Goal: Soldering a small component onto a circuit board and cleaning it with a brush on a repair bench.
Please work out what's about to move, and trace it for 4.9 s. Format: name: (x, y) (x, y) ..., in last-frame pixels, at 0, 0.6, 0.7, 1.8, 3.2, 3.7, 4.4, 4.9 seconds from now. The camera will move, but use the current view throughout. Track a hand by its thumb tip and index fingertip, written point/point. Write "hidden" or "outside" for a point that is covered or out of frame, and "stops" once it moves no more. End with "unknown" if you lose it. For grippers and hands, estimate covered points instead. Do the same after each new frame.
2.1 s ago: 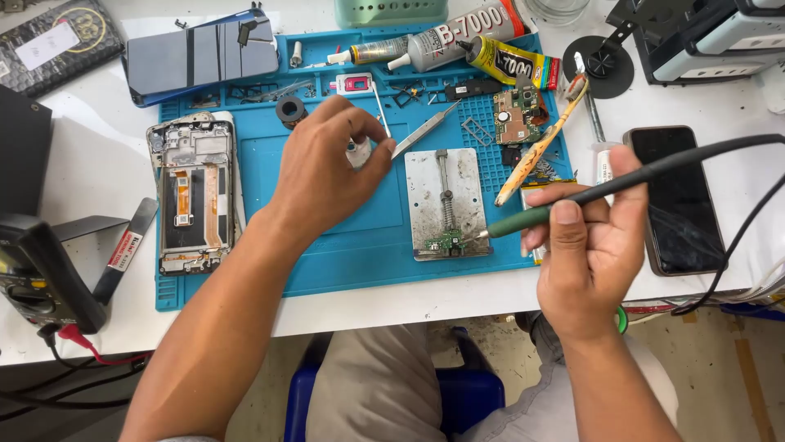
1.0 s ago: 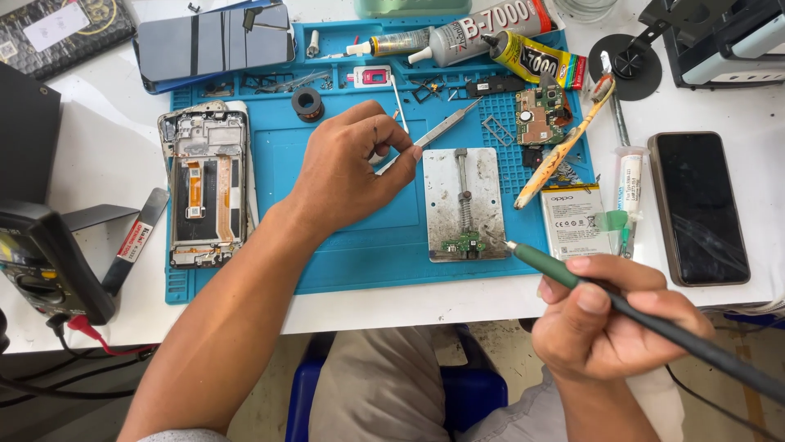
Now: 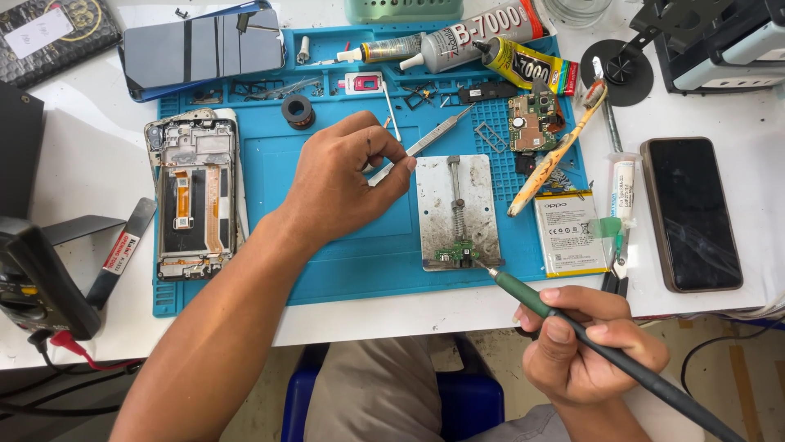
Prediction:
green and black soldering iron: (584, 335) (583, 336) (584, 336) (583, 284) (573, 306) (573, 304) (576, 242) (572, 231)
right hand: (559, 323)/(603, 333) (559, 325)/(603, 338) (560, 325)/(604, 338) (566, 274)/(596, 278) (536, 287)/(591, 297) (516, 283)/(587, 292) (533, 247)/(604, 189) (530, 237)/(596, 176)

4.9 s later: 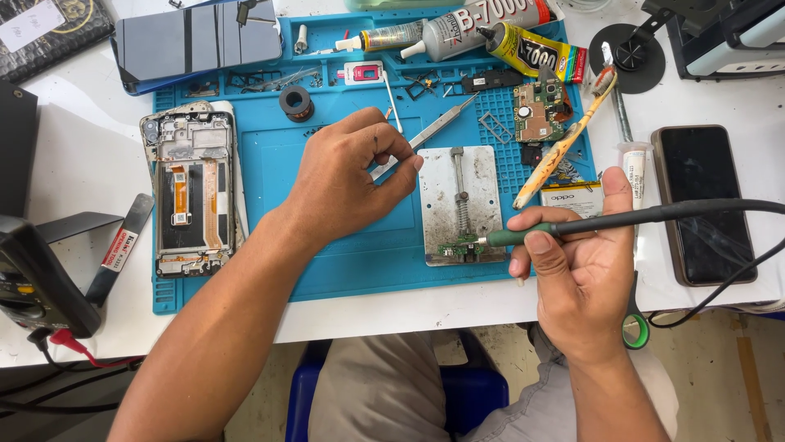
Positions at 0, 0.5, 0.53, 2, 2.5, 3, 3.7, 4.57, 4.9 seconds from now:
right hand: (537, 233)/(606, 168) (534, 238)/(602, 170) (534, 238)/(602, 170) (528, 243)/(561, 197) (533, 243)/(563, 208) (536, 244)/(569, 212) (539, 244)/(570, 213) (531, 245)/(560, 216) (528, 244)/(558, 216)

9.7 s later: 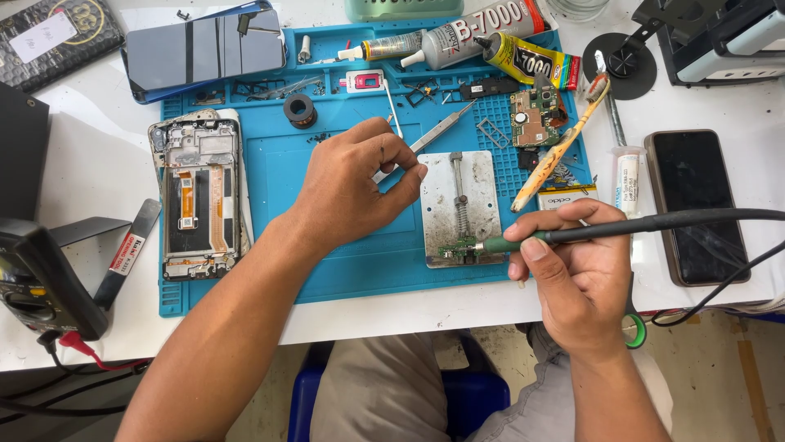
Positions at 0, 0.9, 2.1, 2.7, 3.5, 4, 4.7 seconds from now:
green and black soldering iron: (580, 233) (584, 234) (584, 237) (578, 244) (575, 247) (613, 249) (756, 281)
left hand: (422, 171)/(411, 168) (423, 171)/(412, 170) (424, 171)/(410, 169) (425, 171)/(412, 170) (426, 172)/(412, 169) (424, 172)/(412, 172) (471, 200)/(473, 195)
right hand: (533, 244)/(566, 220) (537, 243)/(569, 222) (532, 245)/(569, 227) (524, 251)/(565, 238) (521, 252)/(561, 241) (574, 246)/(619, 237) (749, 271)/outside

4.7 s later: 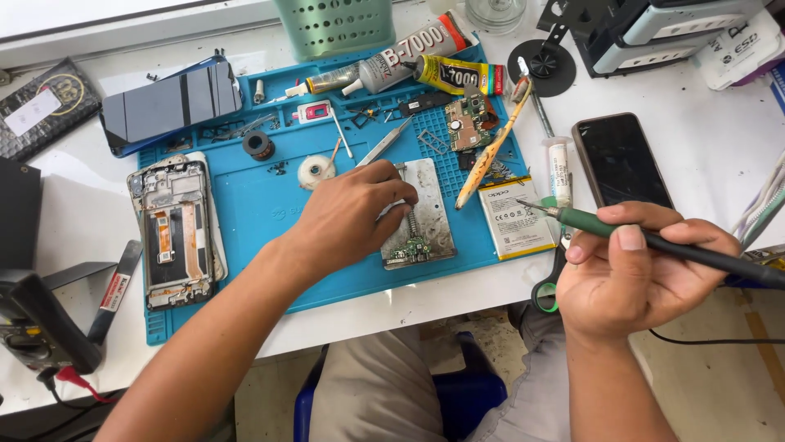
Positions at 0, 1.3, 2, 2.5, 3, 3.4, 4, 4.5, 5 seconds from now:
green and black soldering iron: (638, 238) (732, 230) (713, 229) (714, 229) (710, 230) (728, 232) stops
left hand: (410, 204)/(413, 199) (410, 203)/(409, 200) (411, 203)/(404, 203) (416, 202)/(413, 184) (393, 222)/(422, 227) (407, 249)/(427, 236) stops
right hand: (630, 230)/(672, 237) (744, 232)/(713, 240) (724, 229)/(698, 239) (723, 227)/(709, 237) (721, 228)/(702, 242) (742, 238)/(723, 241) (748, 237)/(721, 238) (745, 235)/(717, 243) (744, 234)/(714, 242)

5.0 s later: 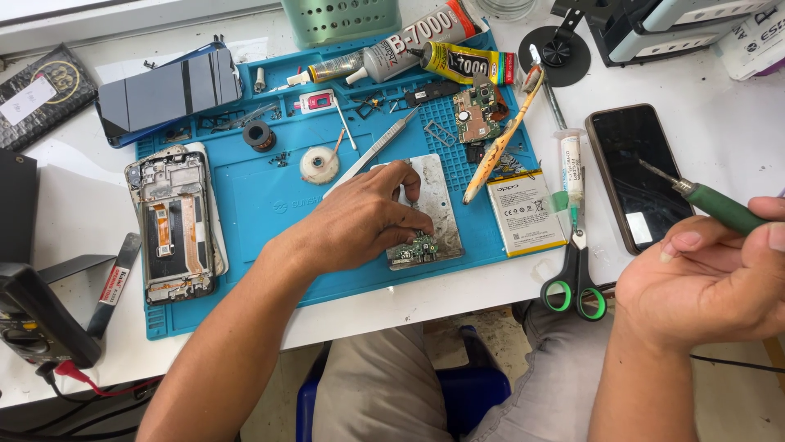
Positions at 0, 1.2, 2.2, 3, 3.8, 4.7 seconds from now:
green and black soldering iron: (761, 230) (751, 228) (748, 227) (753, 230) (748, 230) (742, 234)
left hand: (415, 242)/(432, 231) (414, 235)/(432, 227) (413, 237)/(433, 228) (405, 229)/(411, 223) (399, 223)/(406, 223) (410, 235)/(404, 240)
right hand: (775, 234)/(740, 243) (765, 236)/(736, 220) (763, 234)/(734, 219) (769, 234)/(747, 237) (762, 230)/(735, 236) (759, 235)/(784, 237)

